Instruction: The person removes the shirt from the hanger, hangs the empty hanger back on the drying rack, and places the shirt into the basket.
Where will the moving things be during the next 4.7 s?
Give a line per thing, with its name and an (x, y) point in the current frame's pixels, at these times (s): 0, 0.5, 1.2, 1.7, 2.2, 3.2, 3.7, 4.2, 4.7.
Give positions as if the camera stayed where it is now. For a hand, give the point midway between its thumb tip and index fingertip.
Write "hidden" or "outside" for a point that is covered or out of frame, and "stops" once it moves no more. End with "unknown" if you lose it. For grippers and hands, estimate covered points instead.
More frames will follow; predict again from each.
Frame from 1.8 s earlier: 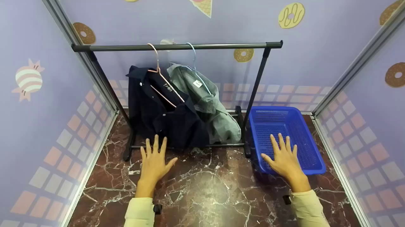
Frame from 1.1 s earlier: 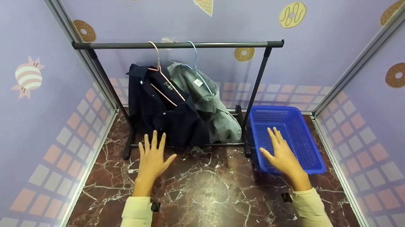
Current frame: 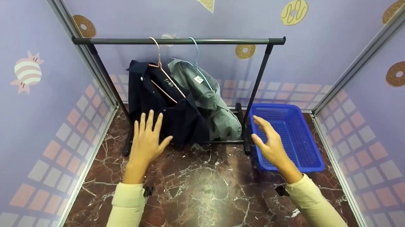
left hand: (165, 123) (163, 114) (158, 105) (157, 97) (150, 89) (154, 81) (150, 75) (142, 70) (141, 68)
right hand: (251, 123) (235, 121) (207, 105) (190, 93) (184, 94) (182, 95) (184, 95) (187, 91) (195, 98)

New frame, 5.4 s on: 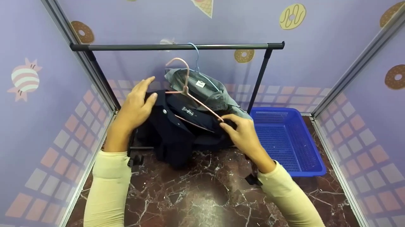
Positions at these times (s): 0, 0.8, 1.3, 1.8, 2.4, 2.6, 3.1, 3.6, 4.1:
navy blue shirt: (180, 129) (197, 143) (200, 147) (201, 148) stops
pink hanger: (185, 105) (208, 120) (210, 127) (211, 129) (210, 129) (212, 128) stops
left hand: (154, 84) (183, 113) (185, 125) (184, 127) (183, 127) (185, 126) (190, 126) (194, 124) (201, 122)
right hand: (218, 119) (243, 127) (246, 130) (247, 134) (246, 134) (247, 134) (249, 136) stops

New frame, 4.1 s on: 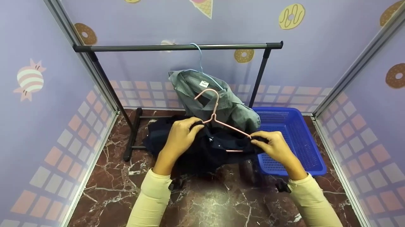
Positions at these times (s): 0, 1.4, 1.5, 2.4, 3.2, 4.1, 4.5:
pink hanger: (213, 129) (205, 130) (204, 129) (198, 126) (207, 128) (218, 130) (220, 130)
left hand: (201, 121) (201, 121) (200, 120) (194, 115) (203, 117) (214, 118) (216, 119)

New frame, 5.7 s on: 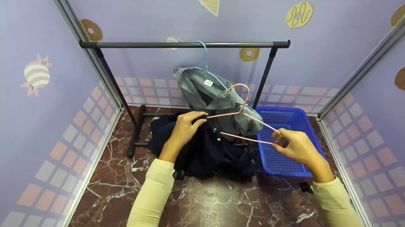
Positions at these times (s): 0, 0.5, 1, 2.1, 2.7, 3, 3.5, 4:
pink hanger: (241, 122) (249, 121) (257, 119) (249, 117) (247, 118) (248, 119) (248, 121) (244, 123)
left hand: (205, 115) (201, 114) (197, 115) (204, 127) (179, 107) (163, 89) (137, 60) (126, 43)
right hand: (271, 140) (281, 140) (287, 139) (273, 142) (271, 143) (272, 144) (271, 146) (268, 148)

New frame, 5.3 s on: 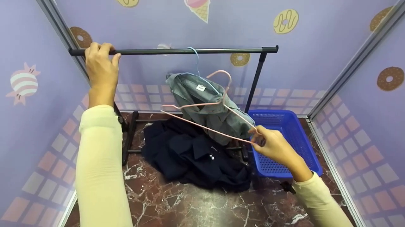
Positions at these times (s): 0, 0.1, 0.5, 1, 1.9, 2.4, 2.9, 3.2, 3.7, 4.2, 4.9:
pink hanger: (218, 113) (211, 112) (193, 98) (175, 87) (150, 82) (141, 86) (139, 86) (137, 86) stops
left hand: (116, 48) (116, 48) (115, 48) (115, 49) (115, 48) (115, 49) (114, 49) (114, 49) (116, 51) (121, 53) (157, 88)
right hand: (248, 136) (244, 133) (227, 122) (212, 107) (185, 99) (177, 102) (178, 109) (178, 112) (182, 114) (192, 116) (213, 135)

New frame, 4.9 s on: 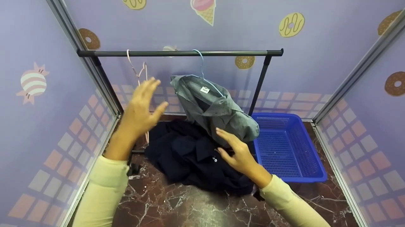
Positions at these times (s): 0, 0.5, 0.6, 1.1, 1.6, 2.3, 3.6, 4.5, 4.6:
navy blue shirt: (196, 158) (196, 158) (196, 158) (196, 158) (196, 158) (197, 157) (203, 158) (207, 162) (208, 162)
left hand: (162, 89) (185, 118) (187, 121) (188, 129) (196, 134) (184, 137) (192, 142) (204, 149) (205, 149)
right hand: (216, 138) (228, 152) (229, 153) (232, 154) (233, 157) (229, 159) (230, 155) (227, 152) (226, 151)

